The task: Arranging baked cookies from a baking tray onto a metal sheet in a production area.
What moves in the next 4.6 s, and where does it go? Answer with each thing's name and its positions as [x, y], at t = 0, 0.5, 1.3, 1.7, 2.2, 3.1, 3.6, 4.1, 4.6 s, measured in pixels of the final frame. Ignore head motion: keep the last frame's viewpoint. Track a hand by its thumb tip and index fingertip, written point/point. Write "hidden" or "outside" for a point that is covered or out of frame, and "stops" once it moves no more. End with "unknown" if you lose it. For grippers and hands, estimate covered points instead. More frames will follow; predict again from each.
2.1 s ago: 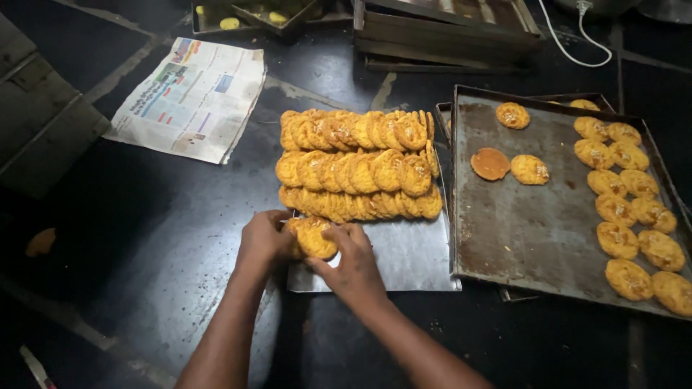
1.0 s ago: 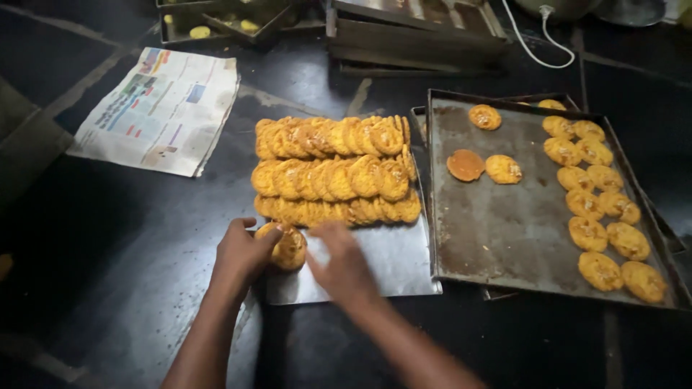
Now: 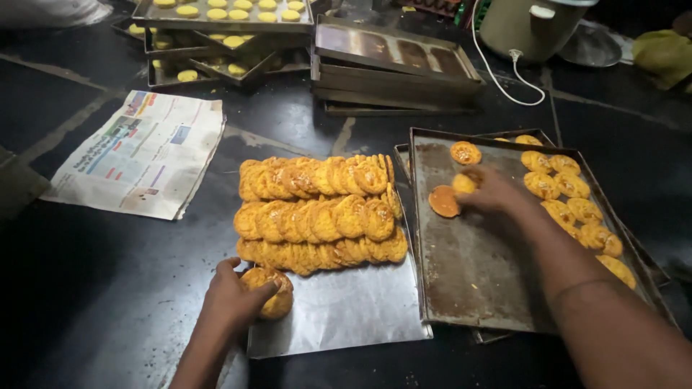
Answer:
yellow cookie with nut topping: [466, 184] [451, 194] [477, 200] [459, 202] [284, 286] [284, 299] [284, 298] [281, 300] [282, 308]
orange-brown cookie: [444, 201] [456, 206] [472, 212] [452, 210] [276, 289] hidden hidden hidden hidden
left hand: [275, 285]/[230, 261] [276, 282]/[231, 261] [251, 282]/[242, 270] [269, 293]/[248, 276] [269, 296]/[247, 283] [276, 321]/[238, 257] [274, 317]/[243, 280] [261, 294]/[256, 296] [275, 293]/[271, 299]
right hand: [461, 202]/[464, 173] [445, 207]/[448, 193] [465, 207]/[483, 183] [449, 219]/[458, 192] [283, 305]/[292, 255] [275, 320]/[306, 271] [280, 318]/[307, 275] [276, 325]/[304, 272] [274, 327]/[292, 270]

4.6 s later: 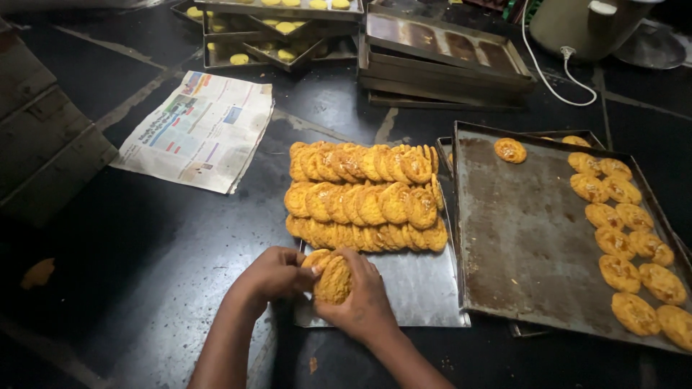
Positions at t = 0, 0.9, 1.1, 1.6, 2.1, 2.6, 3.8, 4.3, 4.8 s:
small stack of yellow cookies: [327, 276] [334, 270] [340, 233] [331, 169] [332, 167] [336, 168] [348, 169] stops
yellow cookie with nut topping: [335, 280] [342, 275] [348, 237] [340, 171] [344, 169] [357, 170] [363, 172] stops
left hand: [319, 270]/[315, 276] [300, 169]/[295, 166] [301, 171]/[293, 162] [304, 173]/[294, 162] [304, 171]/[295, 163] [305, 173]/[296, 157] [342, 186]/[328, 150] [339, 189]/[324, 154] [357, 174]/[347, 148]
right hand: [319, 301]/[338, 249] [316, 287]/[343, 242] [324, 255]/[345, 202] [336, 197]/[337, 142] [337, 199]/[336, 140] [349, 201]/[351, 144] [355, 196]/[360, 143] [353, 196]/[363, 139] [527, 171]/[545, 154]

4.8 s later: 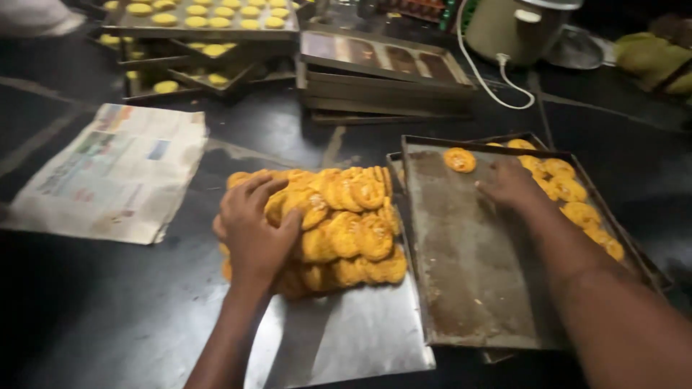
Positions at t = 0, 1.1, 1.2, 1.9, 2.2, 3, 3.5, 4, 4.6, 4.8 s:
small stack of yellow cookies: [290, 205] hidden hidden [270, 207] stops
small round cookie with nut topping: [460, 160] [468, 218] [468, 225] [460, 234] [406, 199] [325, 208] stops
round yellow cookie: [559, 220] [559, 220] [559, 220] [559, 220] [559, 220] [559, 220] [561, 217] [539, 213] [448, 222] [448, 222]
round yellow cookie: [572, 246] [572, 246] [572, 246] [572, 246] [572, 246] [572, 246] hidden hidden [453, 235] [462, 242]
left hand: [295, 212]/[281, 185] [337, 247]/[328, 224] [336, 267]/[323, 241] [283, 268]/[286, 250] [274, 260]/[280, 243] [278, 259]/[281, 248] [286, 267]/[291, 255] [297, 269]/[302, 257] [292, 270]/[298, 257] [290, 269]/[295, 257]
right hand: [478, 182]/[494, 163] [456, 237]/[469, 213] [452, 244]/[464, 220] [450, 240]/[469, 228] [394, 210]/[423, 189] [318, 221]/[348, 189] [538, 231]/[569, 212] [499, 224]/[536, 208] [437, 243]/[461, 209] [455, 253]/[471, 223]

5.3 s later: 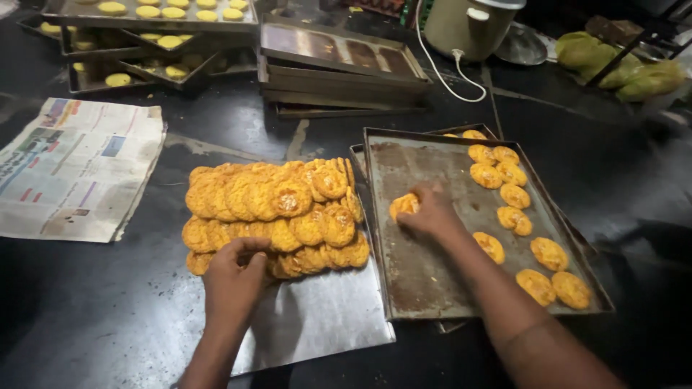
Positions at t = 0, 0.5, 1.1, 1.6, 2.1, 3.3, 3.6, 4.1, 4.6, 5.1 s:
round yellow cookie: [403, 209] [384, 196] [315, 196] stops
round yellow cookie: [409, 203] [387, 193] [321, 192] [338, 187] [337, 193] [343, 195] stops
handful of yellow cookies: [488, 249] [488, 249] [488, 249] [488, 249] [488, 249] [520, 214] [516, 207] [499, 222] [550, 243] [541, 279]
right hand: [405, 219]/[416, 192] [377, 216]/[388, 184] [312, 216]/[310, 168] [333, 209]/[343, 161] [339, 219]/[342, 165] [516, 241]/[523, 206] [501, 219]/[515, 196] [491, 244]/[490, 219] [531, 256]/[530, 238] [521, 255]/[526, 249]

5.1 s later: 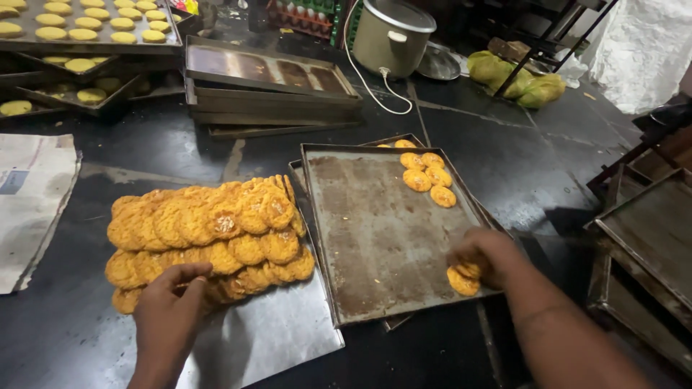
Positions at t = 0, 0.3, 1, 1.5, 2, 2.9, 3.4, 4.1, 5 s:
handful of yellow cookies: [466, 272] [458, 284] [241, 304] [181, 335] [150, 347] [156, 342] [156, 344] [168, 340] [156, 343]
left hand: [200, 279]/[205, 268] [204, 276]/[209, 266] [190, 322]/[199, 300] [173, 357]/[168, 348] [120, 353]/[118, 364] [145, 351]/[130, 367] [140, 344]/[122, 364] [139, 371]/[117, 345] [140, 377]/[119, 350]
right hand: [452, 251]/[456, 245] [430, 266]/[441, 248] [226, 301]/[250, 279] [165, 340]/[202, 311] [147, 376]/[180, 309] [156, 361]/[196, 305] [164, 375]/[189, 314] [192, 364]/[213, 321] [164, 374]/[181, 327]

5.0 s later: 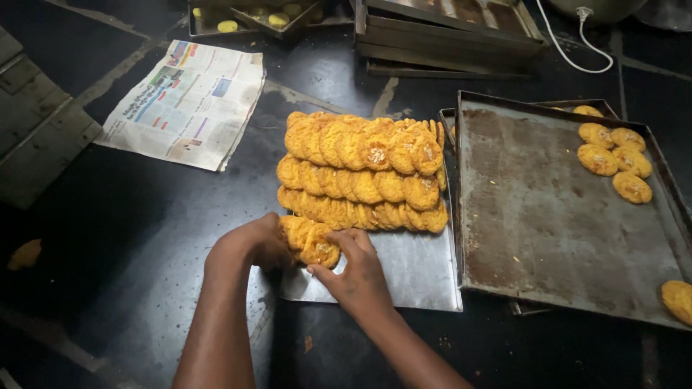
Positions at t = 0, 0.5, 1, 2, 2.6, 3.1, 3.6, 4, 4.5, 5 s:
handful of yellow cookies: [310, 242] [309, 242] [320, 242] [328, 243] [328, 243] [322, 237] [324, 238] [321, 233] [328, 236] [331, 239]
pair of yellow cookies: [598, 159] [598, 159] [598, 159] [619, 153] [580, 183] [536, 216] [383, 213] [346, 244] [361, 245] [367, 249]
left hand: [290, 266]/[275, 239] [310, 277]/[268, 209] [310, 262]/[263, 196] [304, 209]/[259, 169] [323, 196]/[290, 174] [321, 236]/[290, 188] [320, 246]/[291, 181] [327, 256]/[284, 180] [327, 249]/[283, 176] [338, 240]/[287, 174]
right hand: [311, 269]/[329, 236] [316, 271]/[329, 231] [578, 201]/[584, 175] [593, 162]/[631, 144] [565, 191]/[578, 175] [522, 232]/[539, 207] [368, 237]/[386, 198] [337, 266]/[356, 229] [351, 255]/[379, 228] [396, 222]/[415, 209]

